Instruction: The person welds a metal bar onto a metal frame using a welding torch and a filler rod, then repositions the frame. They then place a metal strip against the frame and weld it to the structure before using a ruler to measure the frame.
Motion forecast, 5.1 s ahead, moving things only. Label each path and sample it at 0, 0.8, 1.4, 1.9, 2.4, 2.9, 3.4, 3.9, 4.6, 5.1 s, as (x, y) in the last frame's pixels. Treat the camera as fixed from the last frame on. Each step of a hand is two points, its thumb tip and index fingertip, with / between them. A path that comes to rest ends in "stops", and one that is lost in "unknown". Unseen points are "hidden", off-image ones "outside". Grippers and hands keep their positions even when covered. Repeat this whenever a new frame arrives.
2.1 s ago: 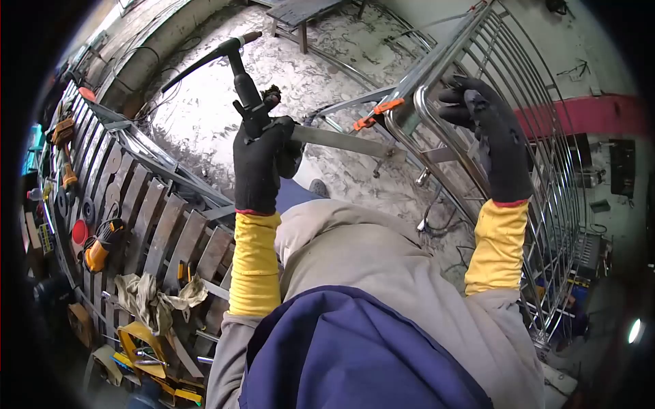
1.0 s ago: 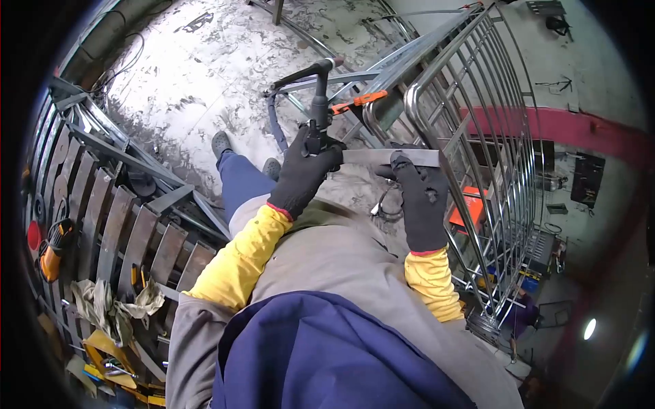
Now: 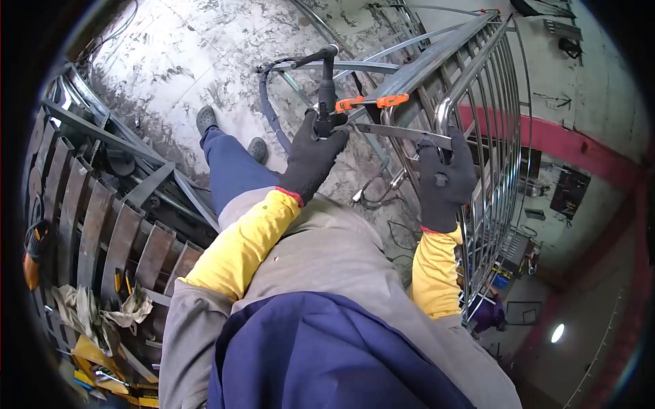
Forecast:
black TIG welding torch with pink nozzle: (326, 93) (350, 96) (346, 92) (346, 89) (272, 49) (336, 66) (363, 105) (376, 110) stops
left hand: (347, 134)/(335, 116) (368, 137)/(359, 122) (365, 132)/(354, 121) (363, 128)/(351, 116) (264, 80)/(262, 71) (305, 75)/(303, 79) (338, 109)/(332, 112) (359, 114)/(348, 130) (363, 124)/(350, 131) (366, 123)/(352, 125)
right hand: (430, 143)/(450, 127) (423, 141)/(437, 130) (418, 133)/(434, 136) (417, 130)/(430, 140) (417, 133)/(433, 138) (412, 133)/(437, 146) (411, 133)/(435, 144) (413, 129)/(434, 139) stops

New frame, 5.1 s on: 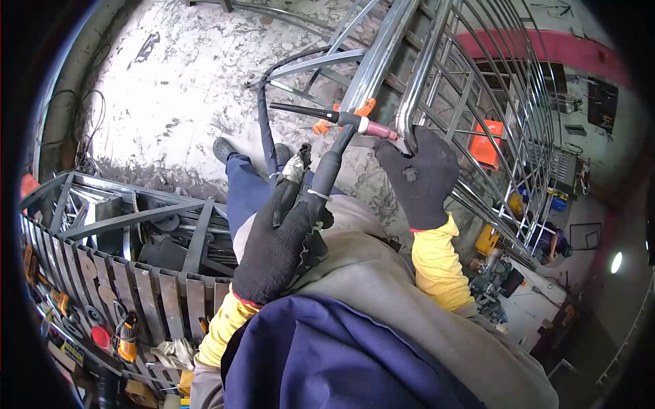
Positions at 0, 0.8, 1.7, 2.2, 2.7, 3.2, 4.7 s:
left hand: (313, 200)/(313, 185) (310, 197)/(317, 192) (309, 194)/(312, 181) (304, 194)/(305, 186) (307, 195)/(308, 174) (304, 190)/(309, 182) (301, 198)/(309, 193)
right hand: (380, 145)/(405, 148) (383, 148)/(406, 131) (379, 146)/(406, 148) (380, 147)/(406, 150) (388, 146)/(403, 131) (380, 145)/(406, 147) (379, 147)/(408, 153)

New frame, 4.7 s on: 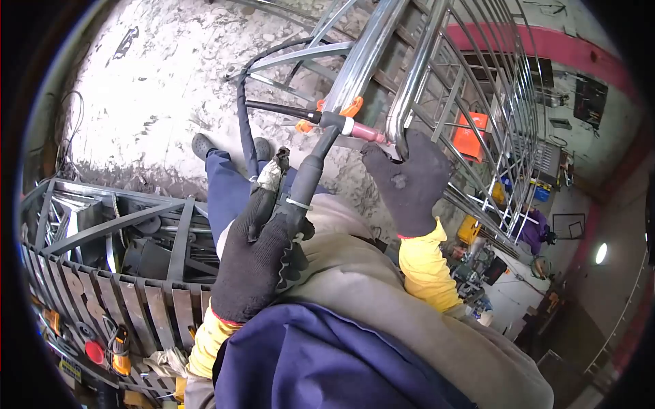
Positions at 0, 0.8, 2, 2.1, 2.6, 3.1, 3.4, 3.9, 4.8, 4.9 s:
black TIG welding torch with pink nozzle: (308, 176) (308, 173) (311, 176) (311, 174) (311, 173) (316, 178) (316, 179) (298, 173) (349, 133) (347, 125)
flat metal strip: (362, 145) (364, 145) (362, 145) (362, 145) (363, 146) (359, 145) (360, 145) (361, 144) (376, 151) (377, 150)
left hand: (287, 213)/(294, 203) (284, 208)/(290, 188) (289, 217)/(291, 184) (293, 215)/(295, 199) (288, 210)/(296, 197) (300, 225)/(295, 191) (301, 226)/(299, 207) (279, 213)/(286, 202) (359, 171)/(345, 156) (364, 162)/(350, 148)
right hand: (367, 150)/(398, 156) (372, 150)/(400, 155) (372, 153)/(394, 152) (370, 150)/(394, 149) (370, 153)/(396, 152) (371, 159)/(396, 133) (370, 147)/(389, 140) (367, 150)/(395, 149) (369, 153)/(394, 147) (371, 155)/(394, 144)

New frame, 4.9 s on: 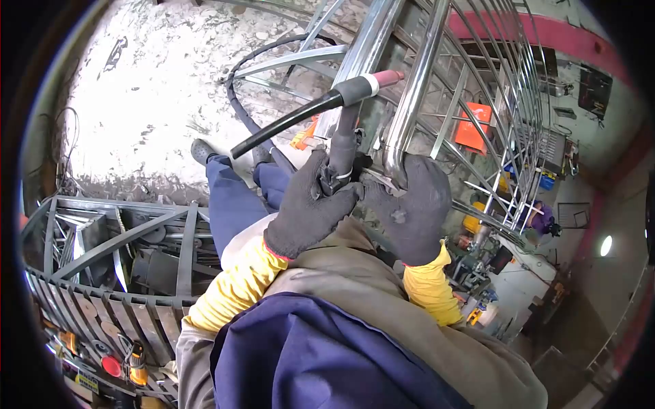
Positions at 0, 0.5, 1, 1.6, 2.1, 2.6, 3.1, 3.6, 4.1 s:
black TIG welding torch with pink nozzle: (343, 149) (343, 135) (352, 125) (358, 124) (355, 132) (221, 149) (279, 179) (288, 190) (294, 202)
flat metal strip: (375, 176) (373, 174) (377, 178) (379, 178) (370, 189) (363, 166) stops
left hand: (361, 190)/(347, 174) (368, 179)/(349, 166) (366, 172)/(346, 164) (367, 178)/(349, 162) (355, 187)/(338, 169) (237, 185)/(229, 179) (268, 222)/(260, 182) (275, 227)/(276, 199) (274, 237)/(274, 205)
right hand: (368, 181)/(393, 169) (402, 204)/(430, 175) (353, 192)/(358, 165) (351, 183)/(357, 165) (347, 181)/(345, 170) (348, 168)/(348, 162) stops

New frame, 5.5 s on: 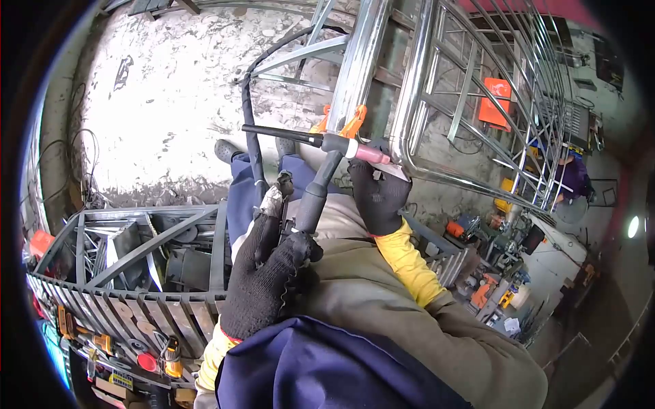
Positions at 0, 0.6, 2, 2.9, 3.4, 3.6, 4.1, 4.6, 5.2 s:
black TIG welding torch with pink nozzle: (313, 201) (316, 205) (318, 207) (318, 206) (318, 203) (317, 203) (319, 209) (319, 208) (165, 190)
left hand: (303, 242)/(283, 198) (308, 243)/(295, 205) (310, 242)/(306, 225) (310, 246)/(295, 212) (308, 241)/(289, 202) (307, 243)/(290, 204) (313, 258)/(294, 208) (312, 247)/(291, 204) (182, 231)/(190, 224)
right hand: (358, 158)/(359, 155) (357, 156)/(361, 152) (356, 159)/(359, 155) (355, 159)/(360, 152) (357, 160)/(360, 153) (357, 159)/(360, 152) (351, 161)/(372, 150) (356, 160)/(360, 155) (355, 163)/(361, 152)

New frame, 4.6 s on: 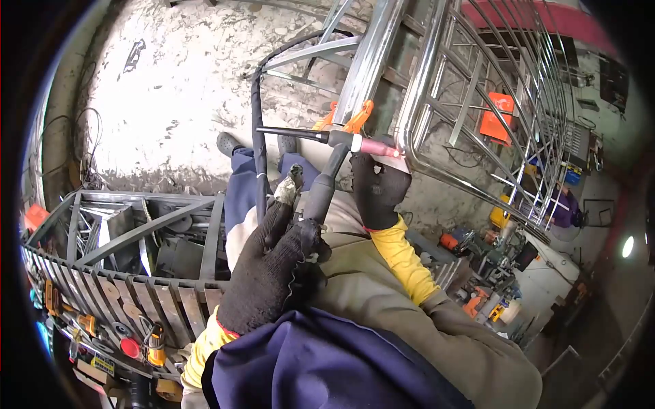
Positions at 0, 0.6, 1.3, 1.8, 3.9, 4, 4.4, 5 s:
black TIG welding torch with pink nozzle: (321, 192) (170, 160) (190, 158) (177, 164) (290, 137) (291, 132) (299, 136) (293, 136)
left hand: (311, 229)/(293, 188) (181, 203)/(190, 198) (191, 188)/(207, 190) (178, 190)/(198, 190) (307, 119)/(311, 122) (333, 126)/(311, 114) (293, 123)/(311, 112) (292, 121)/(311, 109)
right hand: (359, 154)/(363, 149) (358, 157)/(364, 146) (350, 151)/(357, 141) (346, 175)/(369, 144) (392, 178)/(415, 146) (384, 182)/(415, 153) (388, 172)/(415, 158) (392, 179)/(408, 154)

